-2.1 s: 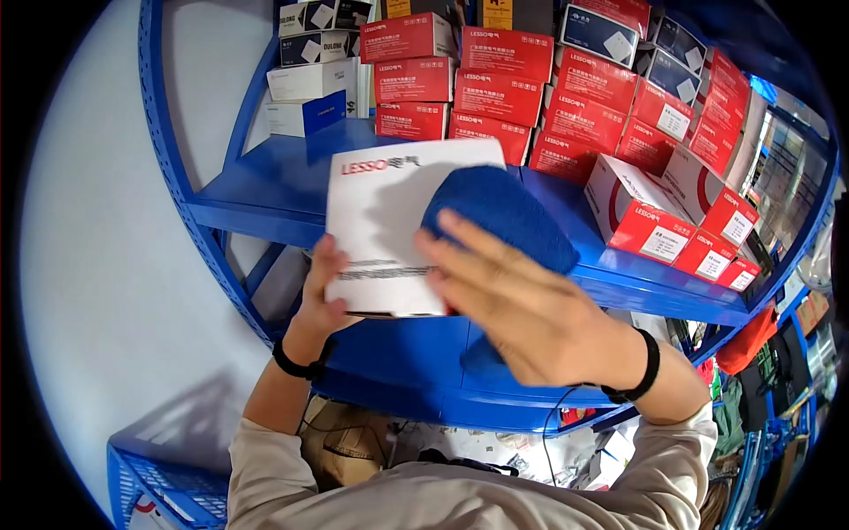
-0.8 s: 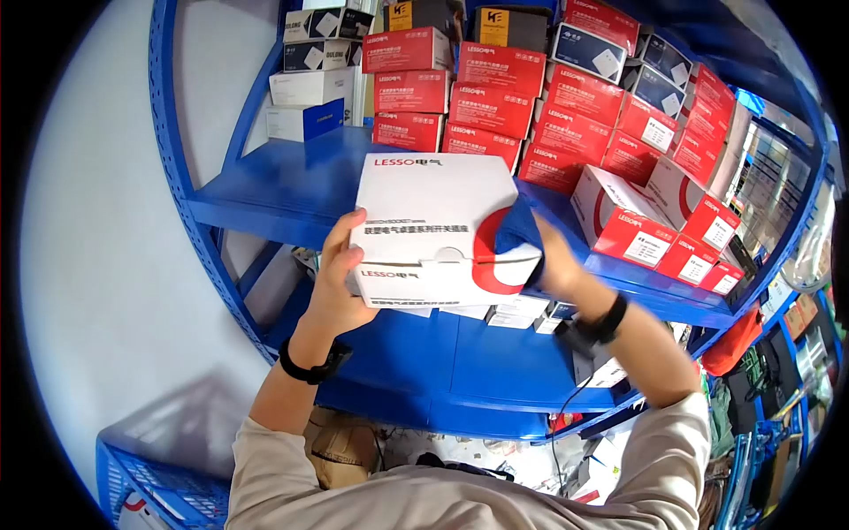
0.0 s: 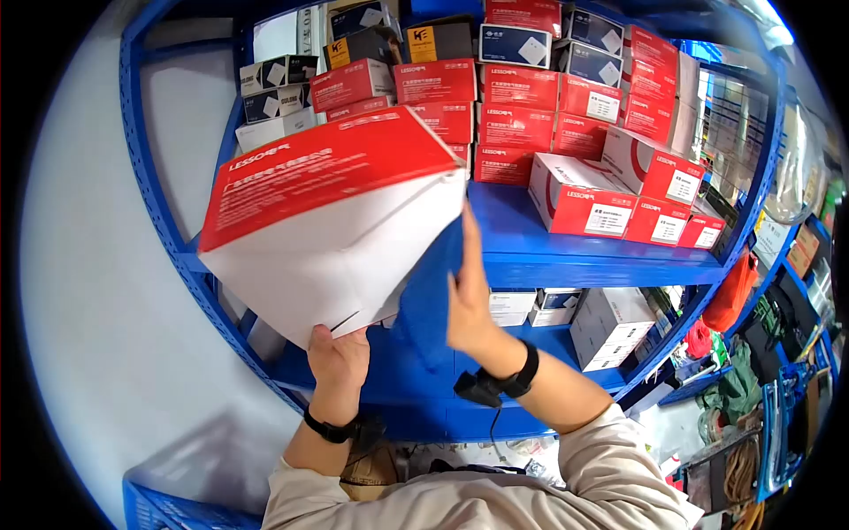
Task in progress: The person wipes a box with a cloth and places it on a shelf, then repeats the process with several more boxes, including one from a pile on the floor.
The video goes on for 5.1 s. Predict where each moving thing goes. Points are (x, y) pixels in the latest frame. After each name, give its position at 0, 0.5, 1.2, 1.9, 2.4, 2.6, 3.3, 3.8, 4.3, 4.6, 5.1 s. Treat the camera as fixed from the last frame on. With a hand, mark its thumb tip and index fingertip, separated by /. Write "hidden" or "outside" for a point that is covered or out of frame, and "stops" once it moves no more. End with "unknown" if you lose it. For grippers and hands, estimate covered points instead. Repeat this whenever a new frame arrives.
red and white LESSO box: (334, 219) (438, 187) (545, 252) (540, 233) (511, 223) (511, 207) (505, 192) stops
blue cloth: (430, 291) (523, 333) (596, 361) (605, 316) (581, 312) (577, 295) (568, 292) (561, 284) (584, 396) (619, 463) outside
left hand: (320, 326)/(318, 280) (430, 251)/(341, 193) (555, 314)/(599, 285) (539, 286)/(509, 194) (494, 271)/(469, 195) (501, 245)/(475, 180) (498, 219)/(464, 171) (497, 216)/(463, 164) (572, 409)/(577, 371) (632, 452)/(635, 453) outside
right hand: (432, 259)/(454, 192) (539, 309)/(531, 276) (602, 291)/(589, 270) (617, 242)/(594, 244) (572, 257)/(570, 252) (568, 236)/(574, 242) (556, 219)/(562, 232) (551, 215)/(567, 228) (615, 357)/(610, 358) (634, 474)/(644, 464) outside

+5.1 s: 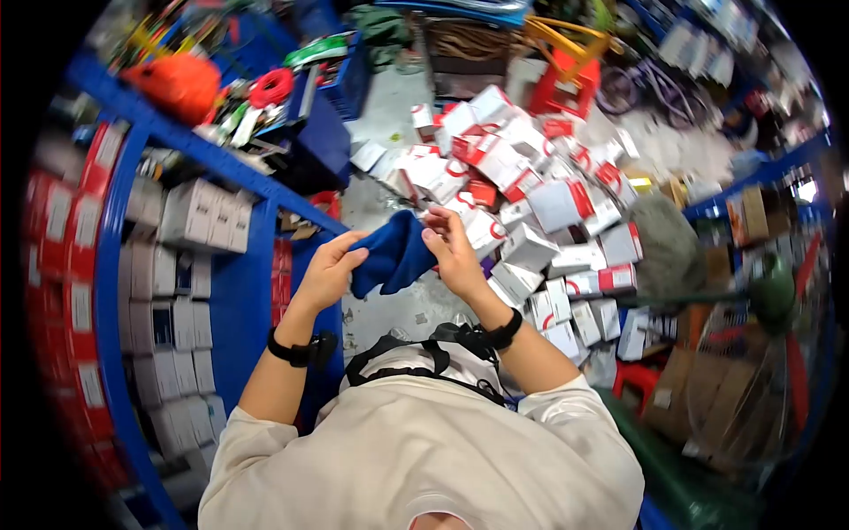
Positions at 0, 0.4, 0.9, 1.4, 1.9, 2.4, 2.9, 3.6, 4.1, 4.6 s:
blue cloth: (393, 253) (398, 274) (368, 284) (450, 325) (507, 319) (500, 317) (491, 313) (489, 320) (479, 334) (419, 250)
red and white LESSO box: hidden (529, 368) (529, 368) (529, 368) (529, 368) (529, 368) (527, 366) (528, 369) (587, 326) (651, 282)
left hand: (367, 248)/(379, 240) (380, 240)/(370, 241) (344, 266)/(370, 252) (437, 308)/(440, 304) (490, 313)/(502, 309) (493, 314)/(490, 312) (484, 312)/(483, 310) (487, 317)/(479, 317) (474, 338)/(473, 323) (399, 225)/(416, 222)
right hand: (416, 234)/(422, 215) (410, 271)/(426, 261) (390, 300)/(403, 304) (489, 322)/(496, 323) (534, 378)/(540, 389) (531, 362)/(531, 382) (527, 358)/(521, 382) (525, 362)/(525, 383) (573, 347)/(587, 352) (609, 392)/(623, 336)

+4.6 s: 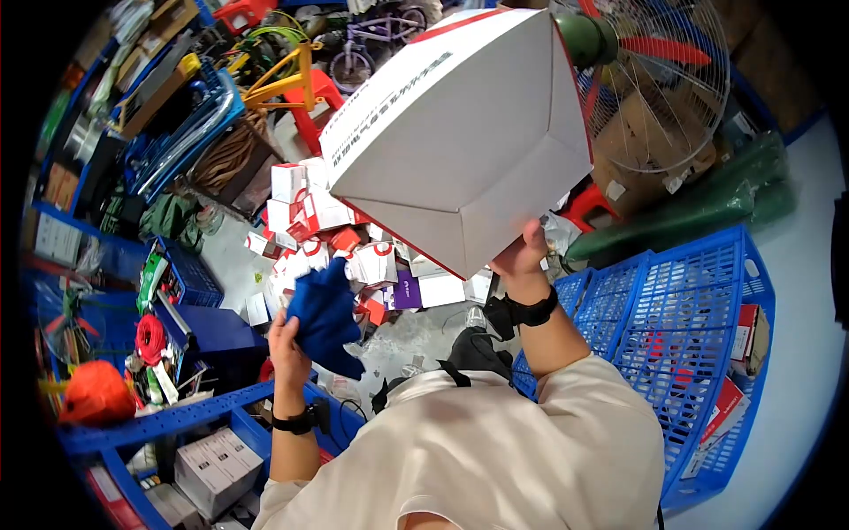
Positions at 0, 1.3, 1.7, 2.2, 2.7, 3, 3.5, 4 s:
blue cloth: (326, 315) (257, 255) (281, 299) (339, 263) (269, 341) (282, 377) (214, 375) (242, 322)
red and white LESSO box: (458, 139) (334, 173) (330, 206) (362, 236) (318, 277) (273, 225) (286, 207) (296, 238)
left hand: (296, 316)/(304, 302) (275, 213)/(236, 168) (237, 246)/(212, 226) (334, 259)/(293, 229) (240, 298)/(246, 273) (273, 318)/(244, 293) (194, 337)/(186, 283) (207, 295)/(183, 251)
right hand: (531, 226)/(491, 189) (399, 230)/(370, 171) (399, 232)/(362, 142) (398, 247)/(332, 204) (382, 267)/(318, 203) (354, 234)/(326, 144) (355, 176)/(310, 200) (350, 254)/(304, 176)

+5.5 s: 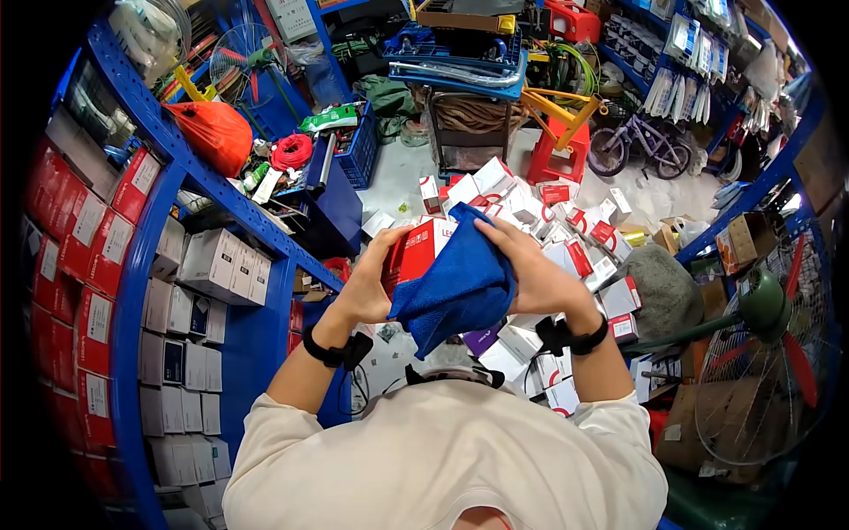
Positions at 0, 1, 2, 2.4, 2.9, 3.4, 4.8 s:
blue cloth: (458, 285) (448, 233) (284, 216) (320, 224) (448, 206) (453, 237) (275, 342)
red and white LESSO box: (418, 256) (364, 227) (275, 205) (290, 200) (363, 186) (370, 238) (237, 374)
left hand: (425, 306)/(413, 225) (314, 267)/(306, 205) (235, 229)/(267, 209) (248, 220)/(280, 199) (335, 210)/(378, 180) (375, 231)/(416, 211) (210, 401)/(230, 370)
right hand: (496, 302)/(487, 222) (415, 263)/(431, 194) (271, 201)/(289, 165) (323, 190)/(329, 170) (472, 215)/(435, 197) (448, 278)/(431, 215) (276, 378)/(260, 340)

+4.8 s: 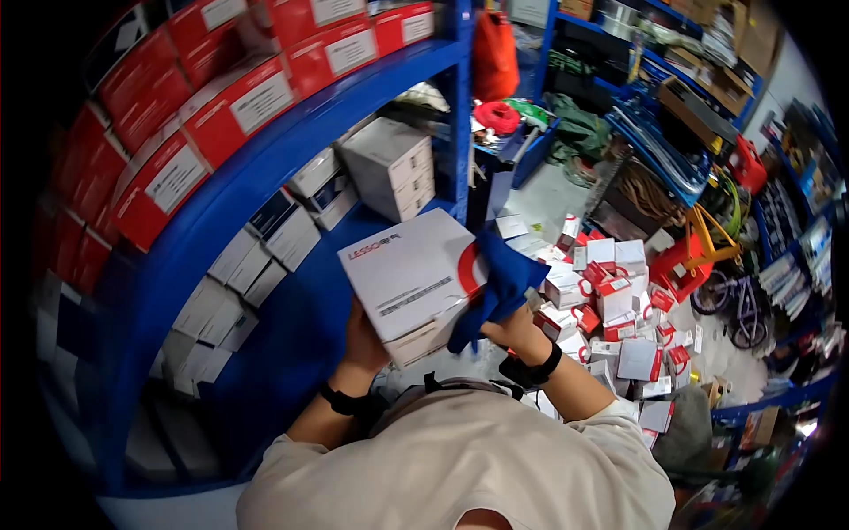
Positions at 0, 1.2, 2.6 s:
red and white LESSO box: (414, 285) (506, 187) (407, 224)
left hand: (348, 291)/(390, 273) (474, 216)/(450, 186) (427, 269)/(328, 202)
right hand: (468, 318)/(480, 273) (533, 179)/(499, 186) (444, 152)/(407, 179)

